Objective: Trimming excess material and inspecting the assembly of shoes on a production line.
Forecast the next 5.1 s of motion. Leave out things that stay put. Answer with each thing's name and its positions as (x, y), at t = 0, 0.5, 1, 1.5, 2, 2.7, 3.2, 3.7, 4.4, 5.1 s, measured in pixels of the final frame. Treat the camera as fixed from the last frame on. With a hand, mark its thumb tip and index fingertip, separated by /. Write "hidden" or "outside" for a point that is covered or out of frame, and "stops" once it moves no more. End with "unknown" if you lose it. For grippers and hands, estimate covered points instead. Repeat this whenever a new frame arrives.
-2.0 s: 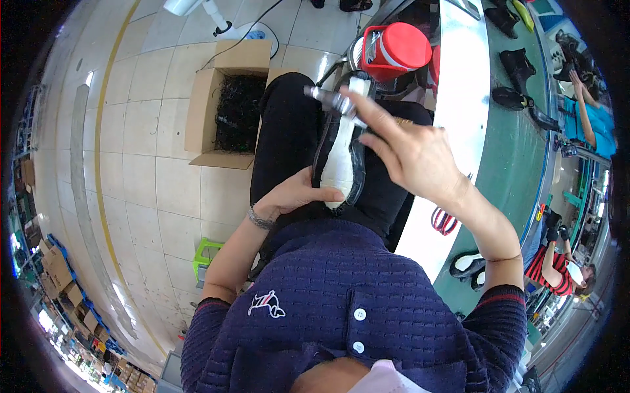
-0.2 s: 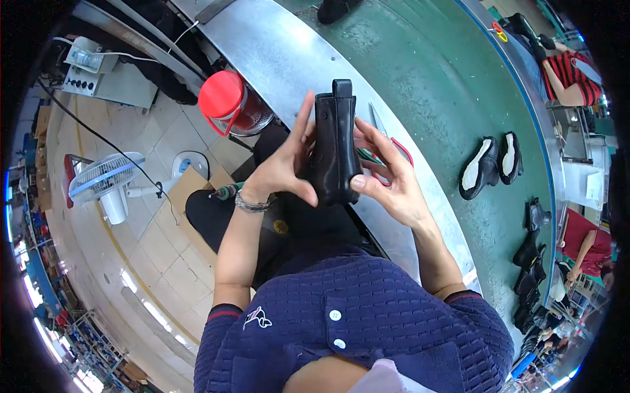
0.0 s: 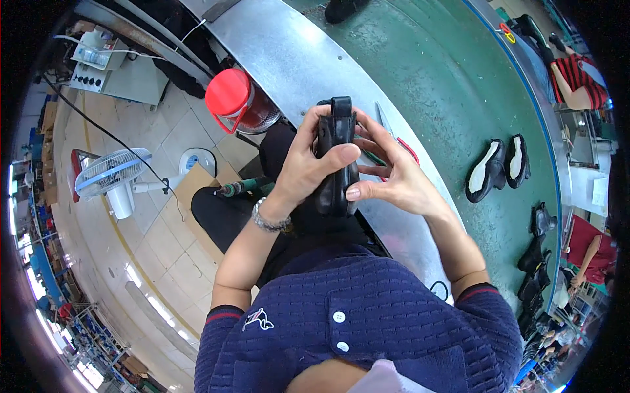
black ankle boot with white insole: (337, 157) (335, 133) (338, 126) (324, 136) (384, 114) (478, 112) stops
black ankle boot with white insole: (345, 9) (345, 9) (345, 9) (345, 9) (345, 9) (345, 9) (347, 14) (256, 144) (234, 233) (226, 218)
green-handled lasting pliers: (374, 157) (374, 157) (374, 157) (374, 157) (374, 157) (374, 157) (374, 157) (374, 157) (351, 129) (347, 127)
left hand: (356, 150)/(344, 113) (336, 99)/(333, 103) (331, 92)/(333, 97) (298, 118)/(317, 102) (320, 117)/(327, 97) (261, 175)/(269, 166) (247, 188)/(248, 172) (288, 194)/(237, 118) (229, 247)/(228, 233) (211, 220)/(219, 213)
right hand: (347, 197)/(357, 110) (345, 160)/(349, 91) (352, 151)/(357, 89) (334, 177)/(339, 137) (389, 169)/(394, 144) (350, 20)/(359, 10) outside (208, 85)/(249, 90) (354, 150)/(358, 125) (350, 141)/(354, 124)

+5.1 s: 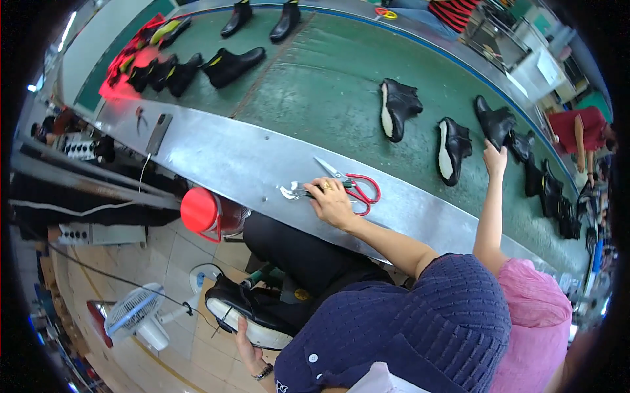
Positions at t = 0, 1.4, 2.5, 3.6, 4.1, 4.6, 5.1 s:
green-handled lasting pliers: (303, 193) (314, 203) (304, 203) stops
left hand: (239, 319)/(243, 311) (202, 381)/(182, 358) (243, 357)/(254, 341) outside outside (155, 374)/(192, 357) (219, 314)/(206, 309)
right hand: (313, 202)/(308, 186) (306, 212)/(310, 196) (298, 219)/(304, 198) (298, 218)/(303, 198) (303, 215)/(307, 197) (301, 213)/(304, 196) (298, 215)/(300, 199)

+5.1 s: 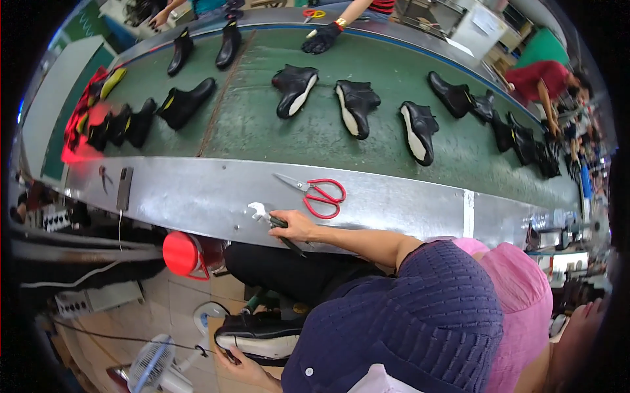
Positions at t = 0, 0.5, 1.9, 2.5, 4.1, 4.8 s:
black ankle boot with white insole: (259, 339) (257, 336) (267, 327) (268, 331) (264, 335) (264, 335)
green-handled lasting pliers: (276, 223) (275, 223) (244, 325) (244, 315) (234, 237) (251, 210)
left hand: (227, 348)/(214, 346) (222, 341)/(213, 337) (230, 333)/(215, 325) (227, 332)/(218, 323) unknown
right hand: (272, 233)/(270, 217) (271, 232)/(269, 215) (246, 335)/(235, 319) (253, 323)/(229, 313) (245, 247)/(223, 228) (324, 183)/(323, 170)

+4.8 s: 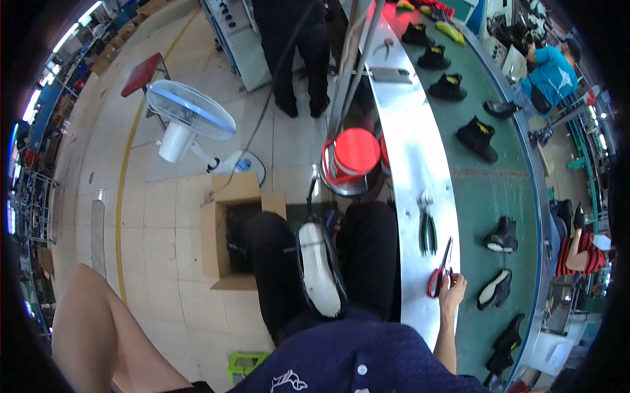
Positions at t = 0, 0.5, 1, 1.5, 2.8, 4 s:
black ankle boot with white insole: (320, 267) (320, 267) (320, 267) (315, 264) (295, 310) (369, 211)
red-handled scissors: (441, 273) (442, 266) (347, 292) (343, 294) hidden (432, 288)
right hand: (445, 276)/(454, 273) (435, 277)/(435, 271) (355, 285)/(345, 307) (349, 282)/(335, 307) (378, 370)/(357, 365) (423, 219)/(420, 217)

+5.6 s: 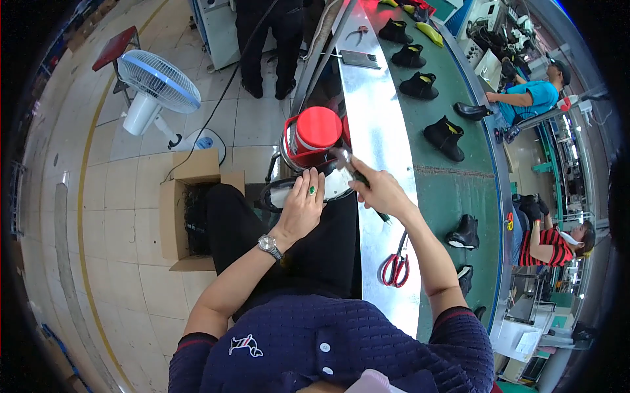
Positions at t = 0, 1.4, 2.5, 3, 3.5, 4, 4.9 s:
black ankle boot with white insole: (315, 189) (315, 183) (321, 179) (355, 185) (348, 235) (255, 233) (276, 238)
green-handled lasting pliers: (354, 173) (319, 180) (292, 176) (287, 186) (348, 198) (300, 246) (271, 236)
left hand: (321, 204)/(321, 175) (302, 202)/(300, 177) (287, 210)/(278, 181) (279, 208)/(283, 171) (299, 233)/(293, 210) (233, 240)/(234, 239) (250, 248)/(255, 242)
right hand: (352, 181)/(355, 155) (326, 194)/(322, 161) (304, 200)/(304, 165) (300, 210)/(306, 175) (348, 222)/(367, 193) (308, 266)/(301, 234) (297, 232)/(255, 227)

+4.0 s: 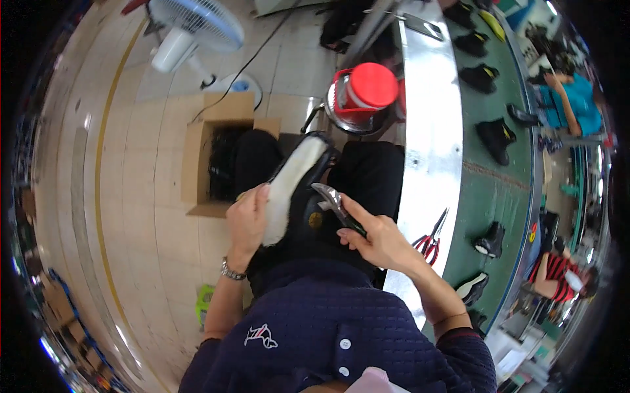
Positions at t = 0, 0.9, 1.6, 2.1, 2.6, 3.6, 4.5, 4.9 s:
black ankle boot with white insole: (293, 187) (309, 196) (312, 195) (312, 194) (315, 195) (312, 197) (315, 188) (315, 194)
green-handled lasting pliers: (340, 208) (303, 194) (313, 201) (317, 215) (322, 174) (317, 163) (121, 3) (290, 141)
left hand: (264, 191)/(264, 189) (282, 202)/(288, 196) (291, 209)/(287, 198) (286, 185)/(303, 171) (314, 186)/(308, 159) (313, 193)/(306, 161) (314, 191)/(309, 155) (313, 196)/(308, 158)
right hand: (345, 233)/(343, 195) (343, 193)/(295, 181) (335, 221)/(310, 191) (333, 231)/(311, 201) (340, 200)/(314, 155) (328, 183)/(309, 146) unknown

